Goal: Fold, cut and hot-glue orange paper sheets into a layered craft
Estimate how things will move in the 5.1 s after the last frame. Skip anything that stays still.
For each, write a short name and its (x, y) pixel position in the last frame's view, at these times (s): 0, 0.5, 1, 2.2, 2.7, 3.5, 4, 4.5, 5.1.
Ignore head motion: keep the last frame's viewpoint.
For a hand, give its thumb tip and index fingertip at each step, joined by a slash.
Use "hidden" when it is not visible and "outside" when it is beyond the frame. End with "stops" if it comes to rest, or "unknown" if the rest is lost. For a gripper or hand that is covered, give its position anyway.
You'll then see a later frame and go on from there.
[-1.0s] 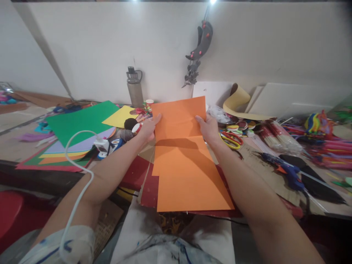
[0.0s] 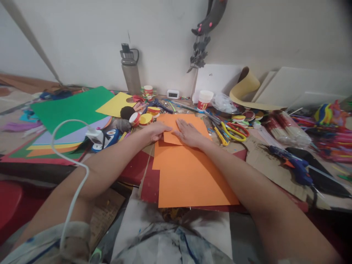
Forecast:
small orange paper sheet: (179, 130) (180, 129) (181, 101) (205, 111) (199, 114) (197, 128) stops
large orange paper sheet: (193, 174) (193, 174) (193, 174) (193, 174) (193, 174) (186, 172) (183, 144) (181, 122) (182, 131)
right hand: (172, 131)/(175, 122) (190, 124)/(196, 117) (196, 108)/(208, 98) (211, 110)/(221, 100) (193, 115)/(202, 99) (200, 206)/(175, 178) unknown

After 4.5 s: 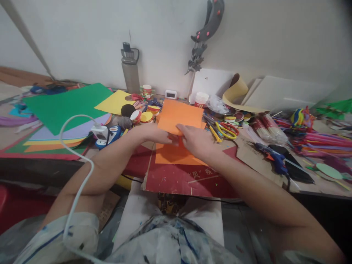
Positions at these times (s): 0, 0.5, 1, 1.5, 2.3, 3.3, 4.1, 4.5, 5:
large orange paper sheet: (180, 120) (181, 129) (186, 132) (185, 128) (183, 131) (183, 134) (186, 138) (186, 132) (185, 109)
left hand: (174, 143)/(176, 145) (162, 136)/(170, 126) unknown
right hand: (183, 140)/(177, 130) (197, 138)/(188, 133) (209, 146)/(207, 146) (200, 119)/(204, 113) (195, 127)/(200, 119) (192, 131)/(193, 127) (195, 135)/(199, 134) (199, 121)/(199, 118) (206, 107)/(206, 106)

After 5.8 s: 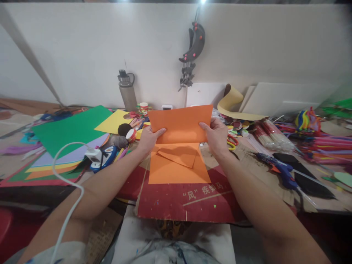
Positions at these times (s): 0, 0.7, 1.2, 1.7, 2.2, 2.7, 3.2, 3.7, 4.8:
large orange paper sheet: (180, 125) (179, 133) (178, 140) stops
left hand: (168, 128)/(164, 125) (168, 133)/(165, 132) (164, 141)/(162, 128) (174, 147)/(183, 147) (172, 154)/(181, 153) (171, 165)/(177, 155) (170, 169)/(179, 155) (170, 168)/(178, 156) (160, 155)/(162, 156)
right hand: (199, 123)/(202, 122) (193, 131)/(197, 127) (191, 140)/(194, 131) (191, 141)/(194, 130) (183, 145)/(181, 145) (174, 164)/(176, 159) (189, 166)/(193, 157) (174, 169)/(178, 154) (176, 167)/(178, 155)

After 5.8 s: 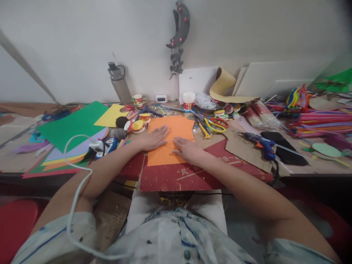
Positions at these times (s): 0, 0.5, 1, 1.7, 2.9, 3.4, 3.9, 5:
yellow and black utility knife: (203, 130) (203, 130) (201, 123) (204, 124) (208, 133) hidden hidden (203, 136)
left hand: (167, 141)/(170, 130) (166, 143)/(165, 135) (181, 139)/(182, 128) (181, 138)/(179, 127) (181, 137)/(179, 127) (179, 136)/(181, 129) (181, 138)/(186, 131) (183, 143)/(188, 134)
right hand: (172, 150)/(172, 142) (176, 140)/(174, 138) (204, 129)/(205, 127) (206, 129)/(207, 126) (208, 135)/(204, 132) unknown

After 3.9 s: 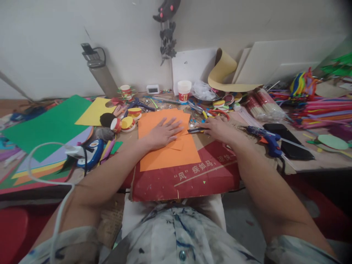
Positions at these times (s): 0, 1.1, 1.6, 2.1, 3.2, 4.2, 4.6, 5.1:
yellow and black utility knife: hidden (201, 132) (201, 133) (195, 133) (188, 134) (183, 138) (183, 138) (179, 139)
left hand: (177, 136)/(182, 128) (179, 142)/(184, 130) (179, 141)/(184, 130) (179, 138)/(183, 128) (179, 130)/(182, 123) (171, 130)/(175, 123) (167, 130)/(172, 122) (168, 130)/(172, 122)

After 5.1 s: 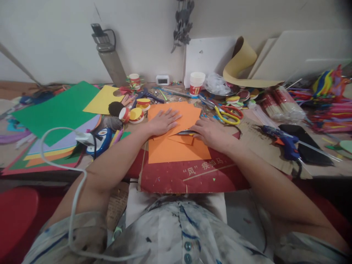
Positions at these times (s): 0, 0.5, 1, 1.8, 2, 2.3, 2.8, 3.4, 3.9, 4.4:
yellow and black utility knife: (189, 133) (181, 135) (175, 138) (174, 138) (175, 139) (170, 139) (200, 129) (227, 130) (243, 142) (243, 142)
left hand: (177, 123)/(180, 115) (176, 123)/(181, 116) (177, 123)/(181, 116) (176, 123)/(180, 116) (176, 123)/(181, 116) (176, 123)/(180, 116) (177, 125)/(181, 116) (178, 125)/(181, 116) (178, 125)/(180, 115) (172, 111)/(173, 103)
right hand: (193, 135)/(190, 132) (187, 137)/(184, 135) (179, 139)/(177, 136) (179, 140)/(177, 137) (179, 140)/(176, 137) (174, 142)/(172, 138) (200, 132)/(197, 127) (231, 133)/(234, 129) (192, 117)/(196, 113) (190, 118)/(192, 116)

